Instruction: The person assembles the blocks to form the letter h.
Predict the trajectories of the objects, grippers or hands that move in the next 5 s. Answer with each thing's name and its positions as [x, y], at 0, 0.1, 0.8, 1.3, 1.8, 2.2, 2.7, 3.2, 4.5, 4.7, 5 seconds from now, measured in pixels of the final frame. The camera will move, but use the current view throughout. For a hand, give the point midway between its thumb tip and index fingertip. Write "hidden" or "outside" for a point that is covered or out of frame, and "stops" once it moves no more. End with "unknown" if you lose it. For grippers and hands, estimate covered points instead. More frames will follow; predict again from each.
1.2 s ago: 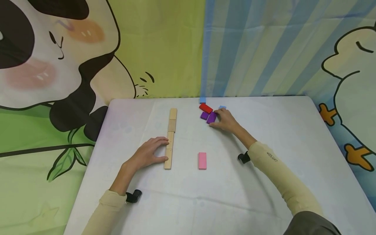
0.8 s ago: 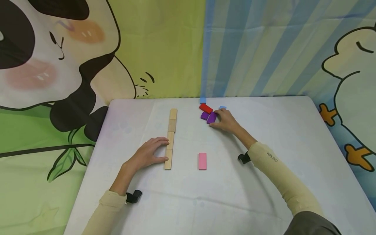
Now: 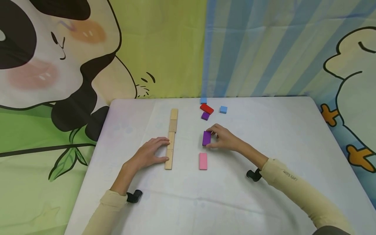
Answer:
long purple block: [207, 138] [205, 141] [203, 145] stops
right hand: [205, 140] [204, 142] [201, 146] [201, 147] [201, 147] [202, 140] [204, 127] [202, 108] stops

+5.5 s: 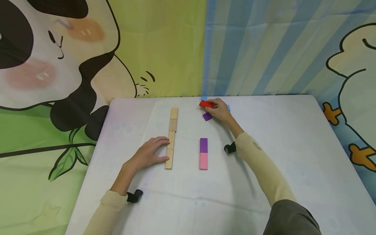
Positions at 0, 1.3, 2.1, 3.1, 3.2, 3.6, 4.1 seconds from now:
red rectangular block: [206, 104] [193, 122] [185, 125] stops
right hand: [205, 105] [190, 123] [182, 126] [181, 126] [181, 126] [181, 127] [184, 119]

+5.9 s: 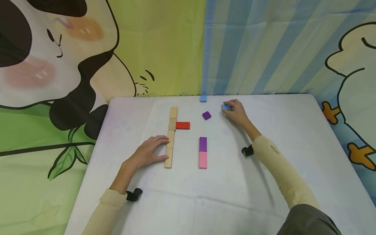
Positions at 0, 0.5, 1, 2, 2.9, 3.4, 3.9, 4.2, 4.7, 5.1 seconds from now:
light blue square block: [226, 107] [226, 107] [219, 106] [194, 124] stops
right hand: [222, 106] [223, 107] [216, 107] [192, 126] [190, 126] [190, 126] [194, 115] [199, 108] [202, 97] [201, 98]

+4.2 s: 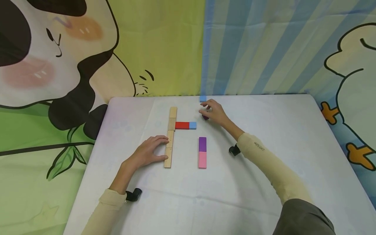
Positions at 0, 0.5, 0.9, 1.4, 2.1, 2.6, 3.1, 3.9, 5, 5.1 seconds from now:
light blue square block: [203, 99] [203, 98] [203, 98] [203, 98] [204, 98] [200, 111] [201, 122] [200, 125] stops
right hand: [199, 108] [202, 97] [201, 98] [201, 98] [202, 99] [200, 113] [201, 124] [200, 127] [200, 122] [201, 120]

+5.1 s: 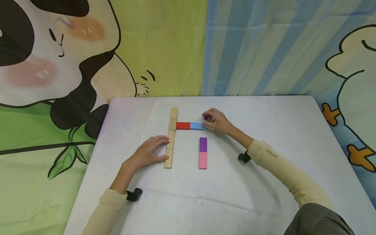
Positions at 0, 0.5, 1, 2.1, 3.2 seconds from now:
small purple square block: [206, 116] [207, 115] [207, 115] [204, 128] [203, 133]
right hand: [202, 120] [205, 115] [205, 116] [203, 129] [202, 134]

